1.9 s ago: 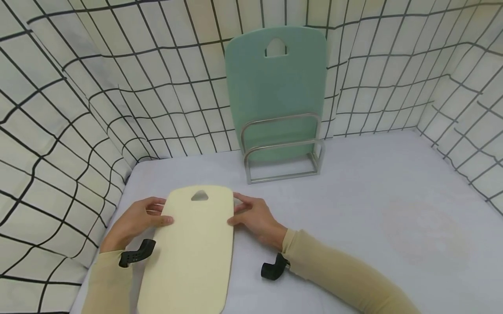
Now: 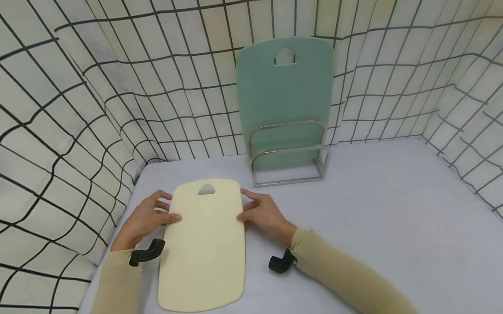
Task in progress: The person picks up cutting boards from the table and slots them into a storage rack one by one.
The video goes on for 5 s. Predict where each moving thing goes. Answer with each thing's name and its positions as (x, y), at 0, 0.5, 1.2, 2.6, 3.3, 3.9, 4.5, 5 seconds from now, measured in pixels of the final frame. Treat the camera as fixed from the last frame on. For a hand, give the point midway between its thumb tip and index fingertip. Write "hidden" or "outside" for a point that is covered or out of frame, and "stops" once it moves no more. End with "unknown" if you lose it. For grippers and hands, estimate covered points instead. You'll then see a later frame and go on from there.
cream cutting board: (204, 239) (206, 238) (205, 237) (209, 235) (210, 234) (210, 232) stops
left hand: (169, 207) (172, 206) (171, 206) (172, 201) (174, 199) (173, 198) stops
right hand: (228, 204) (231, 203) (230, 201) (234, 197) (235, 195) (235, 193) stops

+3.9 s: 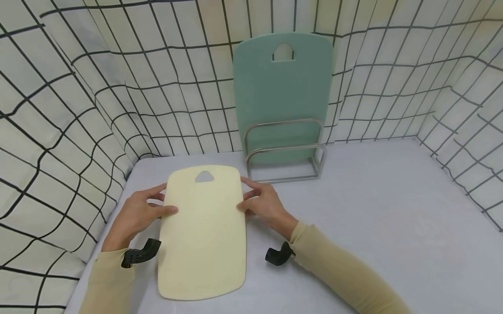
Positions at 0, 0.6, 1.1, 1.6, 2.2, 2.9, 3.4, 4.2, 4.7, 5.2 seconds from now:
cream cutting board: (204, 230) (202, 229) (203, 227) (204, 227) (203, 224) (202, 217) (204, 209) (204, 201) (206, 196) (204, 193)
left hand: (166, 195) (165, 194) (163, 193) (164, 193) (162, 188) (159, 183) (157, 177) (156, 170) (157, 165) (155, 163)
right hand: (230, 192) (230, 191) (230, 188) (230, 187) (231, 184) (230, 177) (232, 170) (233, 165) (235, 161) (234, 160)

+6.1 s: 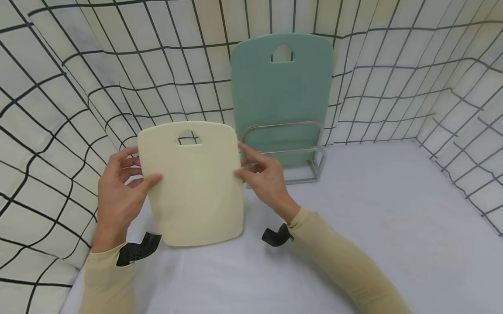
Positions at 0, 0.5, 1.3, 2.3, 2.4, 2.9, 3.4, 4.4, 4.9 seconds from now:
cream cutting board: (195, 188) (193, 184) (190, 177) (188, 173) (188, 173) (190, 170) (190, 165) (189, 157) (190, 154)
left hand: (143, 162) (139, 161) (135, 157) (132, 155) (132, 154) (134, 152) (134, 147) (131, 139) (132, 136)
right hand: (229, 158) (226, 156) (225, 151) (223, 148) (223, 148) (224, 145) (226, 140) (226, 133) (227, 131)

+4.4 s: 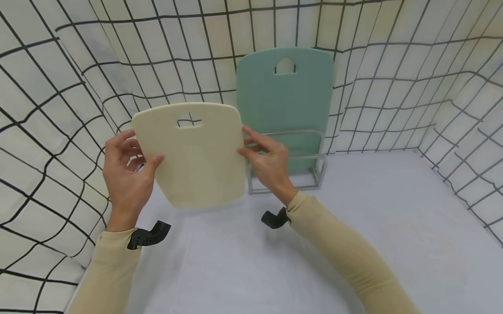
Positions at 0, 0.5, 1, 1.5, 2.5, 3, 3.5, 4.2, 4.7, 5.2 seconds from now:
cream cutting board: (196, 160) (197, 158) (197, 156) (196, 153) (203, 148) (205, 145) (207, 144) (214, 144) (218, 142) (223, 140)
left hand: (142, 143) (143, 140) (145, 138) (145, 136) (150, 130) (153, 129) (156, 128) (162, 129) (165, 128) (171, 125)
right hand: (231, 139) (232, 137) (232, 135) (231, 132) (236, 129) (238, 127) (240, 127) (246, 126) (249, 125) (255, 123)

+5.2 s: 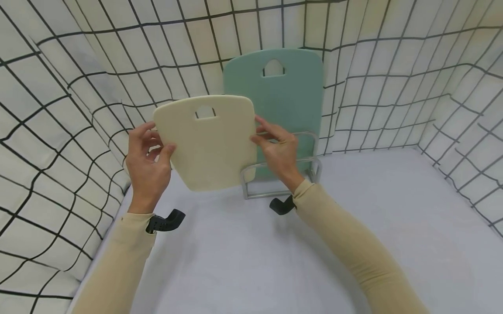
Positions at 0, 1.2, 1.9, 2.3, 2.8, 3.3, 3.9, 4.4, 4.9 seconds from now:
cream cutting board: (211, 147) (226, 143) (232, 142) (234, 141) (237, 141) (239, 140) (242, 139) (245, 139) (248, 139)
left hand: (156, 133) (173, 128) (180, 127) (182, 126) (184, 126) (187, 125) (189, 125) (193, 125) (197, 125)
right hand: (244, 128) (259, 125) (265, 125) (267, 124) (270, 123) (271, 123) (274, 122) (278, 122) (280, 123)

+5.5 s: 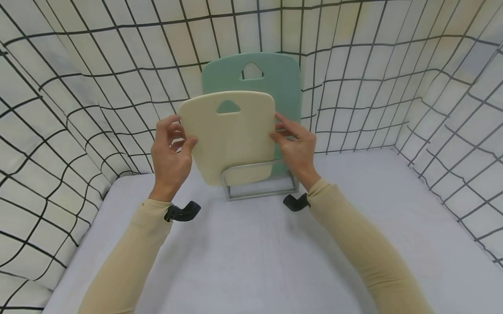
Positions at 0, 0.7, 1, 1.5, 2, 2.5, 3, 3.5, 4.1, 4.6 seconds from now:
cream cutting board: (231, 141) (236, 141) (238, 141) (241, 143) (246, 142) (253, 141) (254, 141) (255, 141) stops
left hand: (180, 127) (185, 128) (187, 128) (191, 128) (197, 128) (203, 128) (206, 128) (207, 130) stops
right hand: (263, 125) (268, 125) (269, 125) (272, 126) (278, 127) (283, 127) stops

